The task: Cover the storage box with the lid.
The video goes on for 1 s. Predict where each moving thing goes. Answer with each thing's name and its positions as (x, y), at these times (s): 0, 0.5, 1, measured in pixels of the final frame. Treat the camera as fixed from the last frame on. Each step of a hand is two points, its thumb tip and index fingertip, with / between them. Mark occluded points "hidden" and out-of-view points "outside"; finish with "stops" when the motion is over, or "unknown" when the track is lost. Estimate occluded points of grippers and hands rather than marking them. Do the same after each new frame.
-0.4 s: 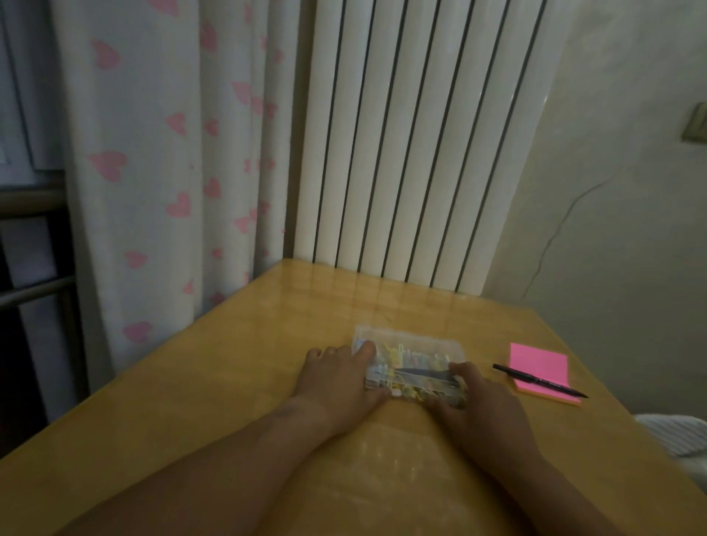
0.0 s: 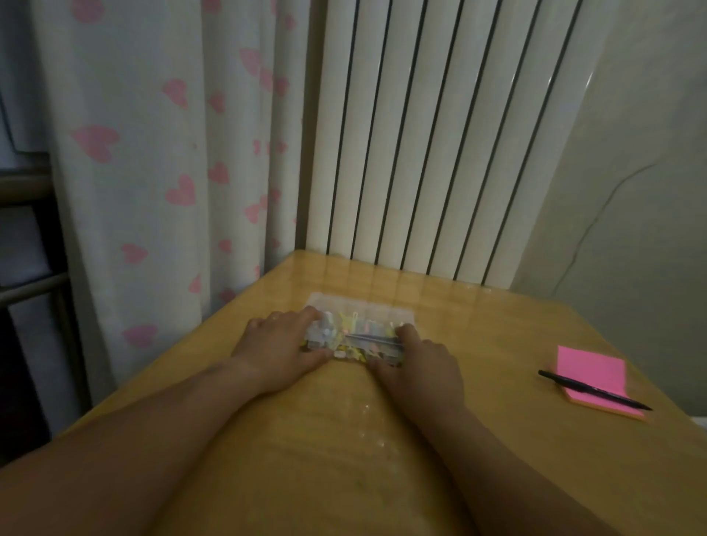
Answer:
clear plastic storage box with small colorful items: (359, 329) (350, 308) (350, 308)
left hand: (334, 349)/(324, 317) (327, 325)/(319, 292) (330, 328)/(314, 278)
right hand: (367, 355)/(395, 329) (360, 330)/(386, 310) (358, 330)/(394, 302)

